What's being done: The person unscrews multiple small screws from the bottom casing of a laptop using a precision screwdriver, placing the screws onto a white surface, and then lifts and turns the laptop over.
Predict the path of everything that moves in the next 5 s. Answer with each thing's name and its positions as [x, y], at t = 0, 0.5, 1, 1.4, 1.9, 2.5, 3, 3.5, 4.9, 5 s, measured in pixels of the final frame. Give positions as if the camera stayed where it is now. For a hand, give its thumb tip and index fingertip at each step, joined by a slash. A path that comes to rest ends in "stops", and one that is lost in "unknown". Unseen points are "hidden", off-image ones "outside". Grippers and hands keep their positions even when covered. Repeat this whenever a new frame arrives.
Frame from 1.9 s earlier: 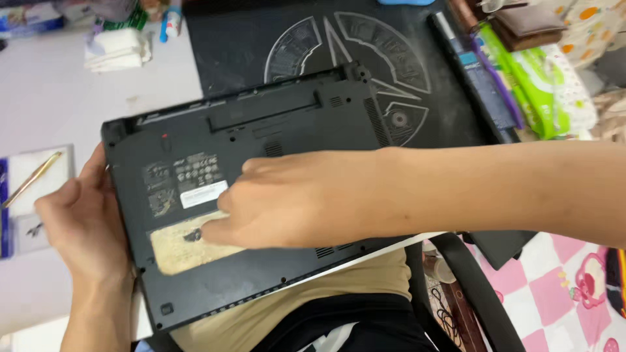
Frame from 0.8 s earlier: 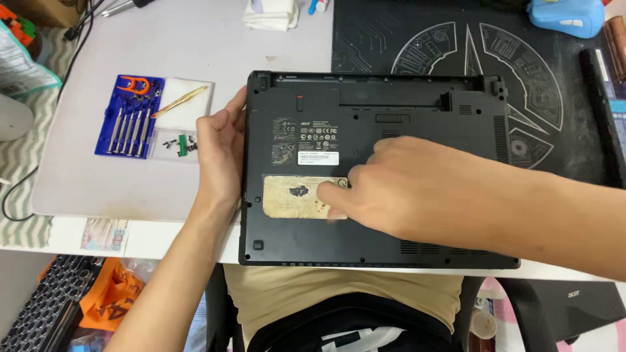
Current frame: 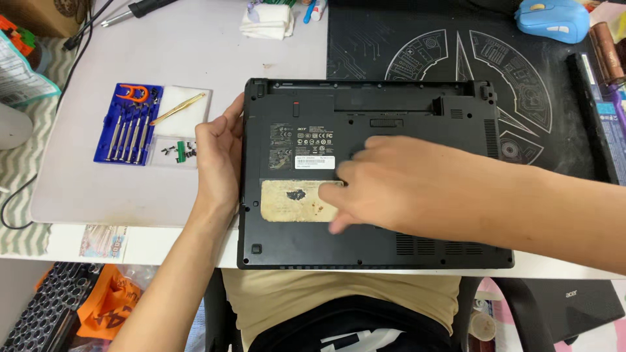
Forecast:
black Acer laptop: [373, 175] [374, 175] [376, 175] [370, 174] [376, 175] [356, 173] [364, 171] [407, 158] stops
silver precision screwdriver: hidden hidden [390, 167] [519, 136] [596, 165] [564, 192] [552, 187] hidden hidden hidden
left hand: [220, 120]/[251, 90] [219, 119]/[251, 91] [240, 111]/[268, 85] [267, 121]/[252, 90] [271, 119]/[263, 95] [249, 127]/[238, 104] [249, 123]/[235, 96] [311, 116]/[314, 107] [578, 167]/[592, 181] [583, 170]/[577, 194]
right hand: [339, 229]/[358, 211] [388, 186]/[379, 207] [421, 165]/[392, 170] [533, 153]/[518, 138] [571, 165]/[582, 167] [557, 194]/[558, 187] [560, 186]/[562, 166] [569, 184]/[560, 165] [597, 180]/[607, 176] [598, 184]/[593, 189]

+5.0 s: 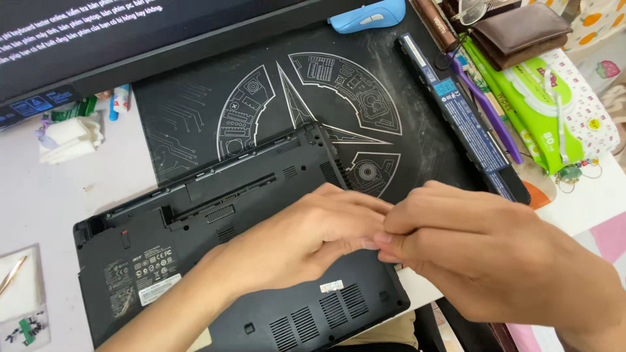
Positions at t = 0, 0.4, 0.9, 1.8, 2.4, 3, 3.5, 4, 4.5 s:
black Acer laptop: [239, 256] [239, 256] [239, 256] [239, 256] [239, 256] [239, 256] [239, 256] [238, 257] [213, 254]
silver precision screwdriver: hidden hidden hidden hidden hidden hidden [456, 176] [415, 165] [381, 155]
left hand: [379, 237]/[390, 258] [388, 246]/[395, 236] [373, 237]/[374, 250] [373, 240]/[382, 247] [376, 231]/[375, 235] [375, 237]/[363, 228] [287, 203]/[288, 164] [240, 160]/[235, 166] [227, 160]/[220, 169]
right hand: [395, 252]/[390, 261] [397, 246]/[415, 256] [401, 239]/[399, 261] [403, 237]/[396, 257] [407, 215]/[372, 228] [404, 223]/[372, 239] [472, 156]/[473, 110] [370, 126]/[357, 145] [369, 150]/[358, 143]

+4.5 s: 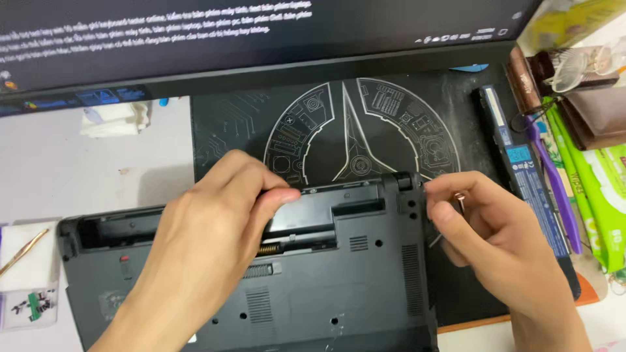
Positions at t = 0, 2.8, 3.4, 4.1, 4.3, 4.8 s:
black Acer laptop: [249, 284] [235, 282] [260, 273] [243, 286] [235, 287] [233, 285]
silver precision screwdriver: [447, 219] hidden outside outside outside hidden
left hand: [290, 195]/[277, 197] [49, 281]/[103, 226] [57, 281]/[116, 233] [2, 277]/[99, 229] stops
right hand: [435, 210]/[423, 198] [445, 177]/[436, 165] outside outside outside outside

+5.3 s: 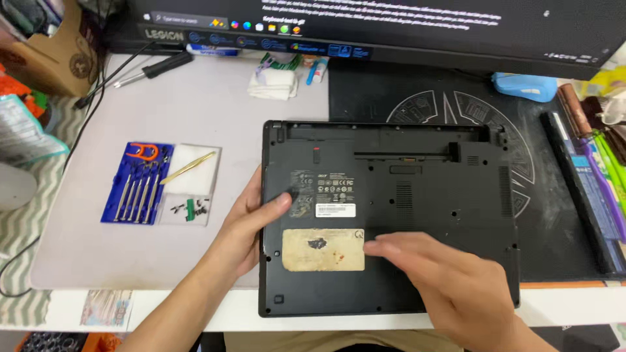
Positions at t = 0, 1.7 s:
black Acer laptop: [388, 215] [417, 165]
left hand: [289, 197]/[294, 157] [284, 160]/[300, 140]
right hand: [413, 263]/[383, 248] [532, 173]/[560, 146]

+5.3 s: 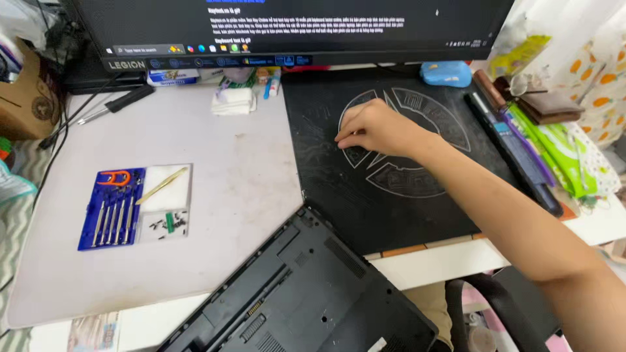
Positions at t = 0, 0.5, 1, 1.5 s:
black Acer laptop: hidden hidden outside [333, 246]
right hand: [338, 146]/[339, 144] [191, 205]/[201, 205] [339, 204]/[352, 218] [428, 211]/[419, 213]

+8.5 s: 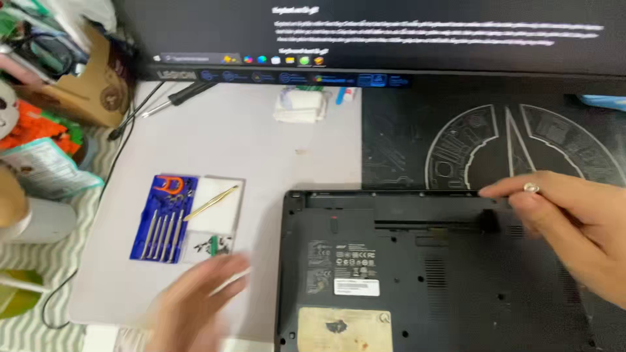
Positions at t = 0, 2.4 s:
black Acer laptop: [428, 284] [428, 305]
left hand: [229, 296]/[234, 252] [231, 349]/[267, 256]

